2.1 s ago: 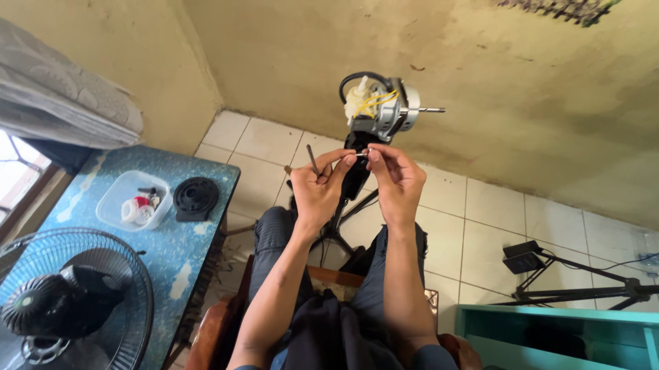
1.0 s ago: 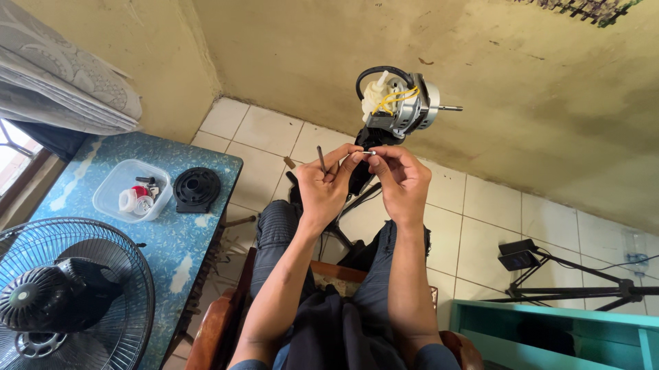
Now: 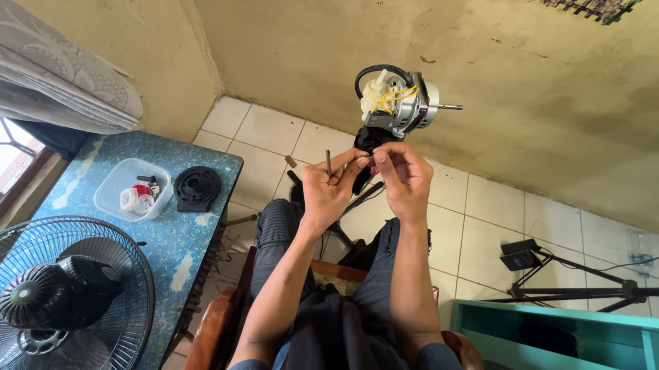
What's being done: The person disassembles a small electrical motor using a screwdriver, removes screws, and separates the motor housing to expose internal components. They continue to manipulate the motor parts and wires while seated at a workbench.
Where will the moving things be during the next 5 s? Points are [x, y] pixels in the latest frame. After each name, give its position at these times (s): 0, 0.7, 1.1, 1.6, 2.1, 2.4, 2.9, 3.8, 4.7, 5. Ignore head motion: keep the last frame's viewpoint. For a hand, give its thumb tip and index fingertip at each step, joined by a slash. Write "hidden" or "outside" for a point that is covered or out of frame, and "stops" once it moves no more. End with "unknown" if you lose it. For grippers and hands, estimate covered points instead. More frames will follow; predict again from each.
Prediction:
red-handled screwdriver: [329, 168] [324, 169] [322, 169] [319, 159] [224, 126] [133, 138] [52, 143] [33, 250] [197, 109] [297, 110]
small metal screw: [371, 156] [369, 158] [365, 157] [361, 150] [267, 124] [181, 128] [104, 148] hidden hidden hidden
left hand: [363, 160]/[362, 151] [358, 159]/[356, 150] [356, 159]/[354, 147] [350, 153]/[348, 141] [260, 131]/[257, 125] [172, 134]/[169, 129] [95, 159]/[89, 151] [104, 200]/[108, 196] [197, 120]/[208, 94] [319, 117]/[339, 100]
right hand: [379, 156]/[377, 152] [370, 167]/[375, 149] [356, 172]/[360, 159] [371, 149]/[358, 148] [272, 122]/[269, 122] [188, 134]/[186, 124] [114, 146]/[113, 145] [120, 182]/[115, 177] [228, 162]/[222, 135] [299, 174]/[295, 158]

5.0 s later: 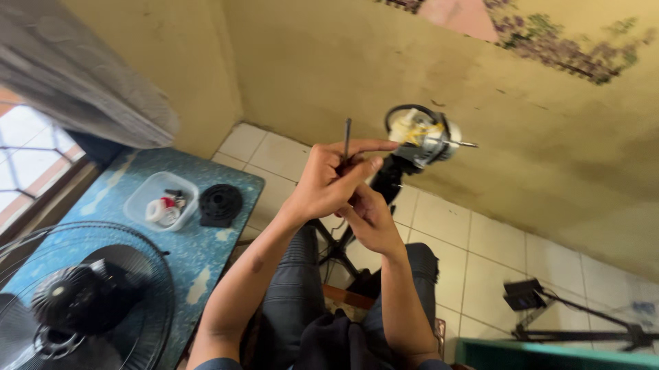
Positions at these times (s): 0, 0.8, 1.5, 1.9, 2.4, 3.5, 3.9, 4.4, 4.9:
red-handled screwdriver: [346, 149] [464, 160] [472, 150] [466, 146] [477, 145] [421, 189] [429, 175] stops
silver fan motor with yellow wires: [423, 137] [423, 137] [414, 142] [406, 138] [410, 135] [409, 146] [413, 130] [419, 126] [405, 133]
black fan pedestal stand: [384, 185] [384, 185] [384, 185] [384, 185] [377, 203] [384, 190] [389, 179] [378, 193] [377, 196]
left hand: [372, 159]/[388, 145] [402, 154]/[386, 111] [407, 177]/[374, 123] [398, 173]/[358, 125] [392, 171]/[377, 153] [403, 190]/[379, 170] [410, 176]/[386, 155] [407, 172]/[394, 145] [397, 178]/[399, 147]
right hand: [339, 205]/[336, 191] [435, 177]/[434, 172] [443, 162]/[446, 156] [432, 164]/[438, 160] [446, 159]/[453, 157] [406, 198]/[403, 181] [411, 187]/[410, 170] [406, 181]/[410, 164] [405, 180]/[407, 170]

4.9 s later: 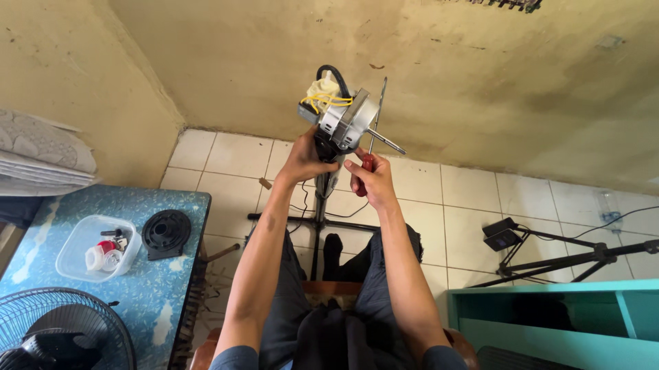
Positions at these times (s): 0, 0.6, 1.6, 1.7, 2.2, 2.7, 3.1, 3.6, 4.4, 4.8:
red-handled screwdriver: [371, 149] [375, 150] [384, 132] [381, 131] [382, 130] [413, 120] [399, 113] [397, 112] [393, 118] [394, 121]
left hand: [337, 164]/[333, 130] [340, 176]/[341, 140] [343, 158]/[323, 128] [341, 157]/[323, 126] [338, 158]/[332, 137] [324, 158]/[309, 131] [333, 150]/[318, 133] stops
right hand: [347, 163]/[348, 151] [347, 167]/[350, 156] [354, 147]/[356, 139] [351, 145]/[353, 142] [350, 144]/[352, 140] [380, 135]/[382, 118] [365, 138]/[370, 116] [364, 136]/[370, 118] [364, 144]/[375, 127] [365, 145]/[375, 130]

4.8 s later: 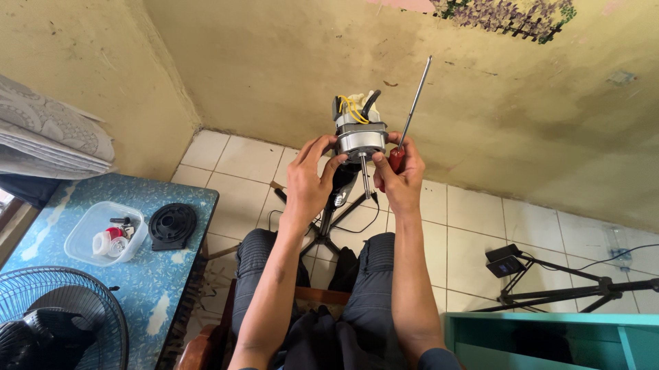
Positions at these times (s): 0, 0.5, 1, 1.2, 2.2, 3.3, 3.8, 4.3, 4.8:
red-handled screwdriver: [405, 132] [407, 131] [388, 150] [399, 147] [406, 144] [413, 140] [409, 134] [406, 135] [403, 135]
left hand: [342, 154]/[332, 137] [342, 154]/[335, 137] [371, 212]/[331, 128] [373, 204]/[336, 130] [373, 202]/[338, 136] [375, 204]/[338, 136] [375, 200]/[335, 136] [381, 197]/[335, 134] [380, 197]/[335, 135]
right hand: [375, 152]/[386, 138] [376, 151]/[385, 137] [365, 196]/[390, 131] [366, 195]/[390, 132] [369, 196]/[387, 133] [369, 196]/[387, 134] [370, 192]/[384, 130] stops

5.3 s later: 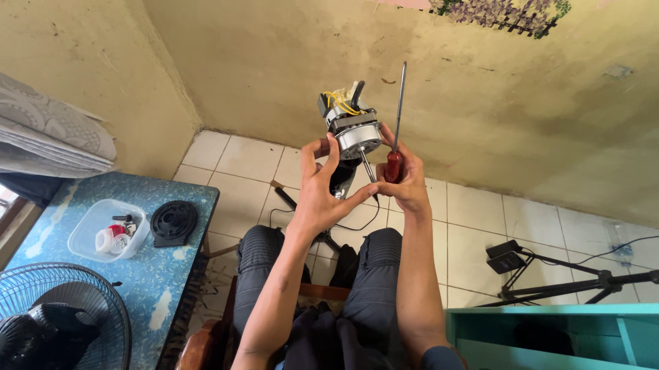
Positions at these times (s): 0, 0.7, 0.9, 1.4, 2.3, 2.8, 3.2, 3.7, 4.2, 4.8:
red-handled screwdriver: [397, 134] [398, 133] [395, 133] [400, 130] [395, 145] [398, 151] [399, 151] [396, 149] [400, 140] [397, 131]
silver fan motor with yellow wires: [351, 122] [351, 124] [352, 123] [351, 122] [353, 115] [347, 115] [348, 116] [349, 118] [351, 120] [336, 132]
left hand: [375, 193]/[332, 133] [376, 193]/[335, 135] [353, 170]/[335, 134] [343, 152]/[339, 134] [351, 146]/[338, 138] [352, 149]/[339, 144] [342, 146]/[339, 142] [329, 136]/[322, 127] [335, 135]/[321, 100] [338, 159]/[298, 105]
right hand: [373, 188]/[383, 129] [373, 189]/[382, 129] [373, 187]/[384, 127] [371, 182]/[384, 126] [357, 156]/[362, 151] [360, 149]/[362, 149] [360, 152]/[366, 149] [347, 157]/[375, 134] [348, 154]/[380, 128] [366, 151]/[372, 136]

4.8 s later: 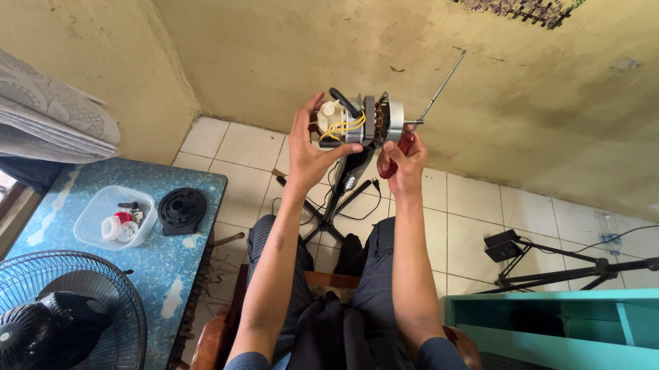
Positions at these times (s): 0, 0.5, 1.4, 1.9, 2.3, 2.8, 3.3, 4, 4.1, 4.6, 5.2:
left hand: [361, 148]/[321, 93] [366, 154]/[334, 109] [360, 155]/[327, 109] [358, 150]/[332, 105] [356, 148]/[331, 104] [353, 152]/[333, 104] [346, 154]/[329, 101] [367, 152]/[335, 108] [365, 152]/[332, 109] [360, 145]/[331, 107] [351, 136]/[331, 101]
right hand: [386, 141]/[391, 126] [396, 142]/[392, 129] [391, 143]/[392, 131] [392, 144]/[392, 130] [391, 145]/[391, 130] [389, 144]/[391, 130] [386, 145]/[390, 129] [375, 143]/[393, 116] [376, 146]/[392, 118] [373, 148]/[390, 115] [379, 144]/[389, 108]

